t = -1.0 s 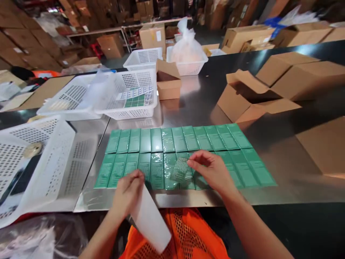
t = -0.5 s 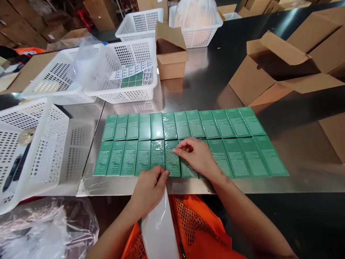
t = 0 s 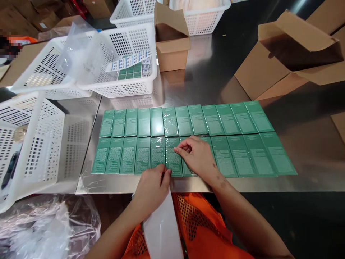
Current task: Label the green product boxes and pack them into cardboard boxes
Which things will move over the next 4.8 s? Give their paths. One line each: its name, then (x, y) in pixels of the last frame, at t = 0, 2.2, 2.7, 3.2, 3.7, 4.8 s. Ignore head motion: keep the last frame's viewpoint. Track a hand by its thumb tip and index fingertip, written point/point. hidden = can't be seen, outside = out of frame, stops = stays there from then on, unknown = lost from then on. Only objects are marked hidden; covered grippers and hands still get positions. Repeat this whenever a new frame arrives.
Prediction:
label sheet with mostly bare white backing: (163, 229) (144, 183) (167, 222) (171, 220) (168, 221) (183, 219)
green label sticker: (173, 160) (179, 155) stops
green label sticker: hidden (231, 196) (192, 160) (190, 161) (190, 160) (196, 154)
left hand: (167, 169)/(165, 180) (134, 142)/(136, 161) (188, 170)/(181, 181) (184, 169)/(181, 181) (183, 170)/(177, 182) (198, 157)/(193, 167)
right hand: (176, 148)/(178, 151) (254, 196)/(247, 196) (196, 148)/(196, 150) (191, 148)/(192, 150) (195, 145)/(197, 129) (232, 152)/(231, 152)

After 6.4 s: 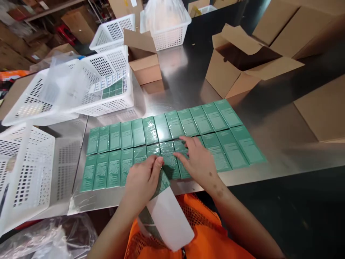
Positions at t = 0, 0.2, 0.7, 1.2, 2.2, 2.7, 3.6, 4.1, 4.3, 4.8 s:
label sheet with mostly bare white backing: (166, 214) (157, 191) (108, 195) (73, 199) (78, 187) (82, 182) (70, 179) (41, 181) (47, 196) (72, 192)
green label sticker: hidden hidden hidden (75, 177) (87, 142) (93, 141) stops
left hand: (158, 158)/(161, 166) (133, 151)/(139, 163) (94, 160)/(100, 173) (62, 174)/(75, 167) (85, 150)/(86, 157) (90, 148)/(87, 156) (39, 157)/(48, 161) outside/(13, 152) (19, 194)/(42, 167) (54, 170)/(67, 169)
right hand: (177, 152)/(181, 140) (164, 165)/(166, 152) (114, 167)/(112, 162) (81, 181)/(80, 183) (86, 132)/(93, 132) (94, 132)/(100, 133) (71, 156)/(77, 138) (83, 178)/(57, 169) (81, 171)/(66, 156) (86, 158)/(90, 150)

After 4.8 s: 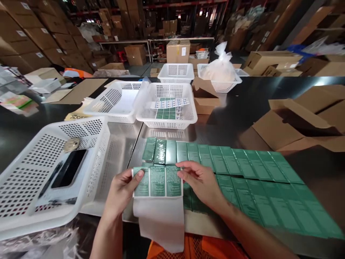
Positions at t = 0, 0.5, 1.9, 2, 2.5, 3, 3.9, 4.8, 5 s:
label sheet with mostly bare white backing: (159, 201) (141, 197) (151, 198) (150, 200) (157, 198) (145, 211) (163, 201) (165, 201) (163, 202)
green label sticker: hidden (153, 206) (161, 155) (160, 155) (160, 151) stops
green label sticker: hidden hidden hidden hidden (159, 171) (169, 161) (170, 155) stops
left hand: (143, 172)/(145, 174) (127, 167)/(127, 166) (155, 158)/(153, 165) (155, 157)/(152, 165) (145, 147)/(144, 151) (152, 152)/(152, 157) (166, 159)/(164, 167) (167, 159)/(164, 166) (165, 160)/(161, 168)
right hand: (177, 171)/(175, 164) (169, 202)/(165, 203) (162, 145)/(165, 140) (163, 144)/(167, 136) (167, 166)/(165, 164) (175, 153)/(176, 155) (172, 146)/(173, 148) (172, 147)/(175, 145) (174, 145)/(177, 139)

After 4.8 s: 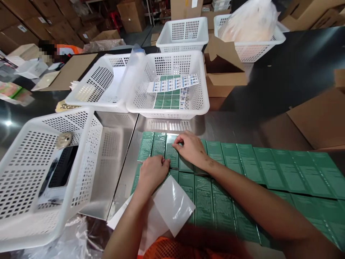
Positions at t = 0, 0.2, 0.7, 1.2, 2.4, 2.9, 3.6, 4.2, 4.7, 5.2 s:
label sheet with mostly bare white backing: (163, 212) (160, 214) (171, 232) (175, 242) (130, 220) (138, 205) (139, 202) (138, 203) (136, 207) (166, 215)
green label sticker: hidden hidden (167, 179) (178, 179) (189, 160) (185, 158) (185, 158) (184, 158) (184, 158) hidden
left hand: (167, 159)/(163, 168) (165, 161)/(160, 171) (170, 170)/(163, 154) (181, 189)/(172, 171) (168, 166)/(168, 168) (180, 163)/(178, 171) (182, 164)/(175, 171) (182, 164)/(176, 172) (179, 165)/(176, 172) (148, 152)/(150, 151)
right hand: (174, 144)/(177, 141) (176, 142)/(180, 134) (180, 180)/(177, 168) (191, 171)/(190, 172) (199, 152)/(199, 149) (188, 146)/(191, 149) (186, 146)/(190, 149) (186, 146)/(191, 149) (186, 147)/(193, 142) (188, 198)/(182, 175)

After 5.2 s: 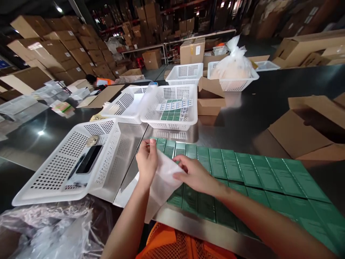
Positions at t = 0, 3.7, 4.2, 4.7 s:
full sheet of green labels: hidden hidden (185, 178) (196, 184)
right hand: (175, 174)/(173, 161) (310, 195)/(300, 179) (267, 197)/(260, 180) (238, 173)/(228, 159)

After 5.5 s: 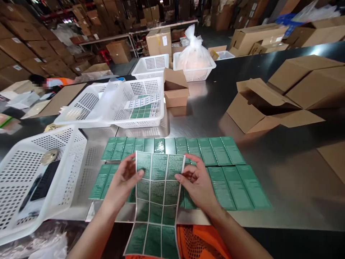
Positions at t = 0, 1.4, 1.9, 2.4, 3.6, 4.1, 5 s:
full sheet of green labels: (156, 201) (121, 207) (137, 197) (134, 198) (131, 198) (132, 212) (138, 186)
green label sticker: (175, 168) (139, 188) (154, 180) (153, 182) (151, 185) (177, 157) (148, 150)
left hand: (142, 169)/(138, 156) (96, 202)/(92, 200) (117, 188)/(112, 185) unknown
right hand: (177, 173)/(183, 156) (143, 180)/(146, 170) (159, 175)/(164, 161) (160, 175)/(162, 158) (159, 190)/(155, 194) (181, 147)/(183, 148) (149, 142)/(149, 126)

